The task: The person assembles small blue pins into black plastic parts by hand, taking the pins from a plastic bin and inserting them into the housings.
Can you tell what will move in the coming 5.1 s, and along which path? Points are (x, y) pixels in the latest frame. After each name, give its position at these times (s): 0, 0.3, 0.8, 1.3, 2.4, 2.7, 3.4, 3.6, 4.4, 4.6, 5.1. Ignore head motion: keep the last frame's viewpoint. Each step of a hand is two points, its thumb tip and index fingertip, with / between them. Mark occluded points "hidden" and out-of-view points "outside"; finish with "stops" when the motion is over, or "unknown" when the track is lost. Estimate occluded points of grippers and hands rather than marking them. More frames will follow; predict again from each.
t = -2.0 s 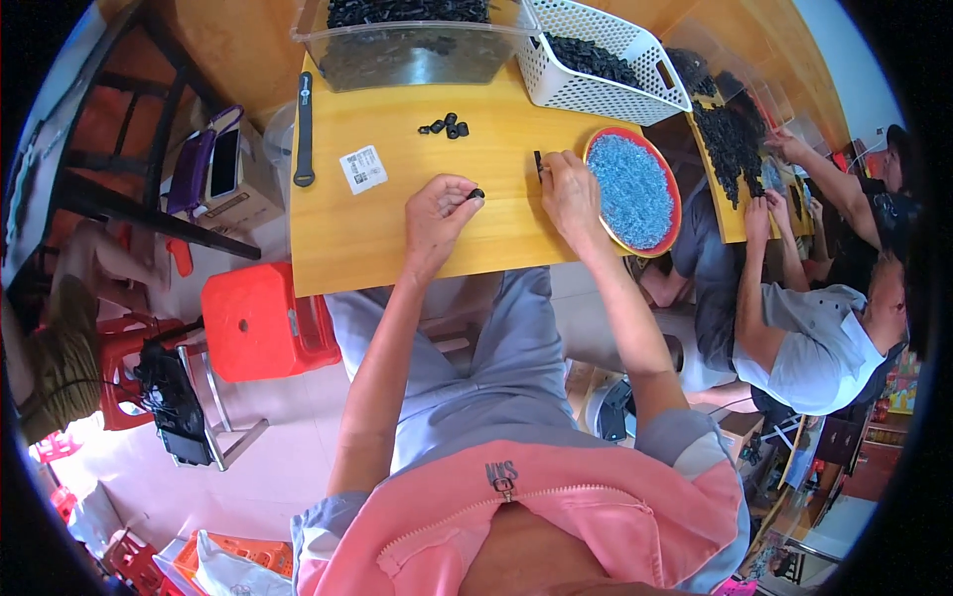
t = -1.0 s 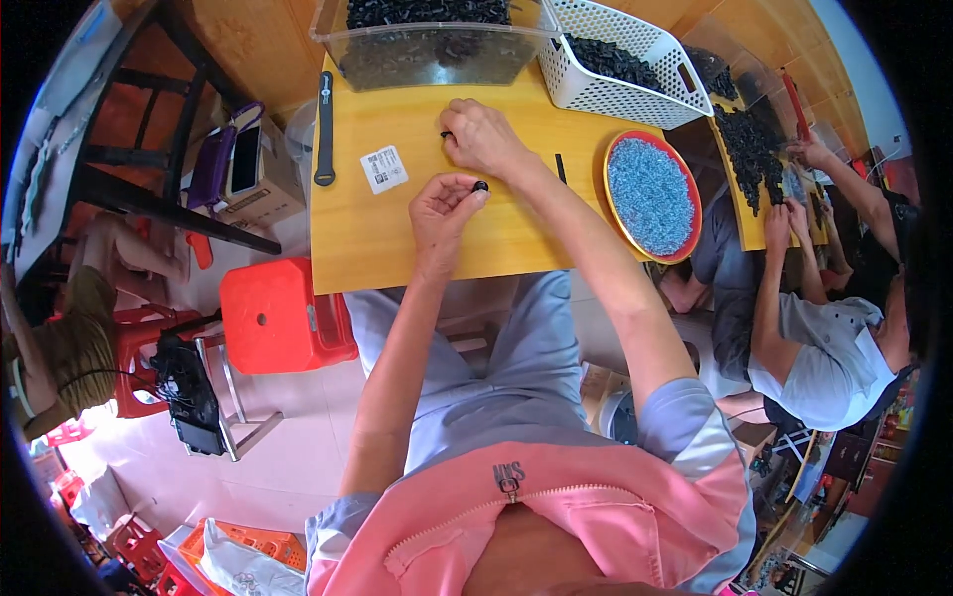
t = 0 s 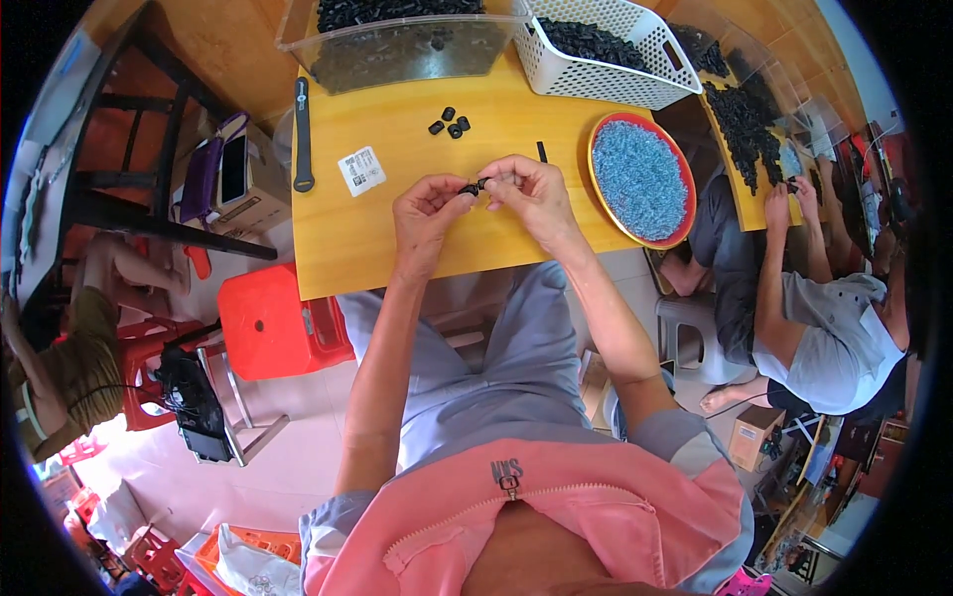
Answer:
small black plastic housing: (469, 189) (472, 191) (474, 192) (474, 197) (476, 185) (474, 188) (547, 85) hidden hidden hidden hidden
small black plastic housing: (482, 183) (480, 186) (480, 189) (479, 197) (481, 186) (479, 189) (552, 87) hidden hidden hidden hidden
left hand: (470, 197)/(466, 183) (469, 198)/(466, 186) (469, 198)/(467, 187) (474, 202)/(470, 194) (468, 186)/(464, 182) (463, 186)/(463, 179) (457, 180)/(459, 181) (460, 182)/(462, 181) (457, 178)/(458, 175) (456, 177)/(457, 174) (392, 61)/(395, 59)
right hand: (489, 184)/(482, 178) (486, 187)/(482, 182) (488, 190)/(483, 185) (488, 194)/(485, 193) (472, 199)/(477, 179) (474, 200)/(480, 176) (548, 96)/(552, 68) (597, 43)/(603, 13) (504, 202)/(503, 200) (505, 201)/(503, 198) (506, 215)/(505, 210)

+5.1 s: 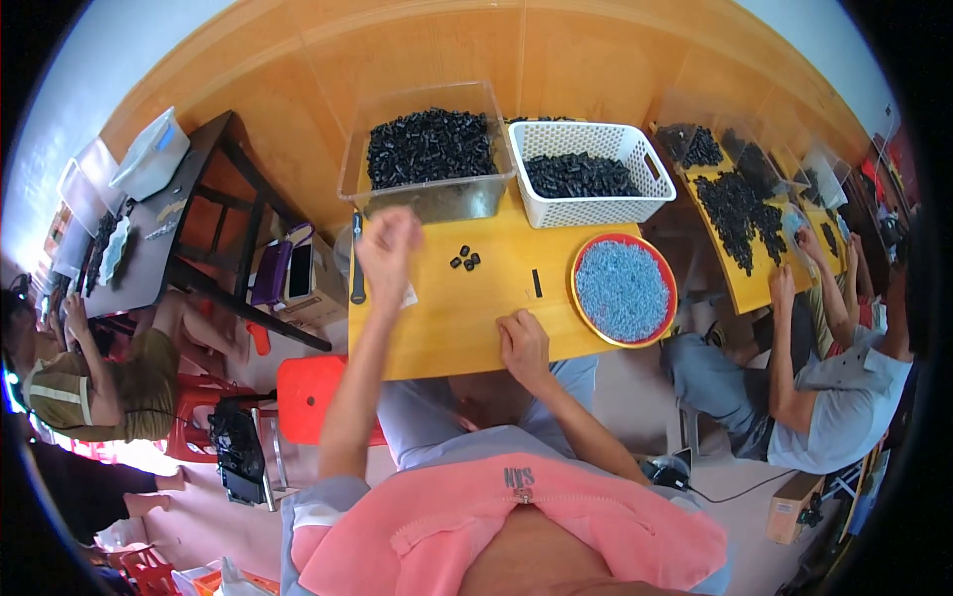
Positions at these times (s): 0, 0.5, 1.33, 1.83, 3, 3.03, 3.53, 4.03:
handful of black plastic parts: hidden hidden (418, 175) (395, 152) (457, 257) (456, 258) (461, 268) (465, 283)
left hand: (411, 219)/(414, 216) (449, 169)/(450, 183) (435, 185)/(431, 169) (425, 142)/(416, 138) (469, 272)/(468, 255) (470, 273)/(468, 256) (471, 279)/(473, 264) (473, 294)/(480, 274)
right hand: (506, 327)/(504, 324) (503, 335)/(501, 328) (497, 340)/(496, 330) (502, 336)/(499, 328) (469, 267)/(471, 254) (471, 267)/(472, 254) (479, 265)/(475, 256) (492, 264)/(484, 257)

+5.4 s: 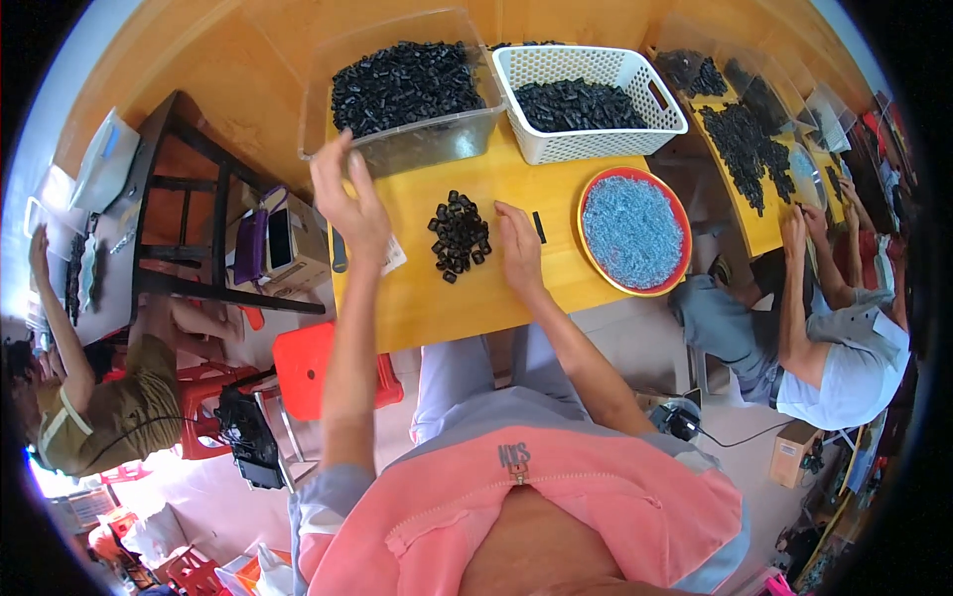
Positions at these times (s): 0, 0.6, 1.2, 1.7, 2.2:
handful of black plastic parts: hidden hidden (394, 136) (383, 108) (345, 99)
left hand: (353, 157)/(349, 137) (409, 140)/(411, 119) (431, 142)/(421, 138) (400, 84)/(397, 101) (363, 69)/(364, 90)

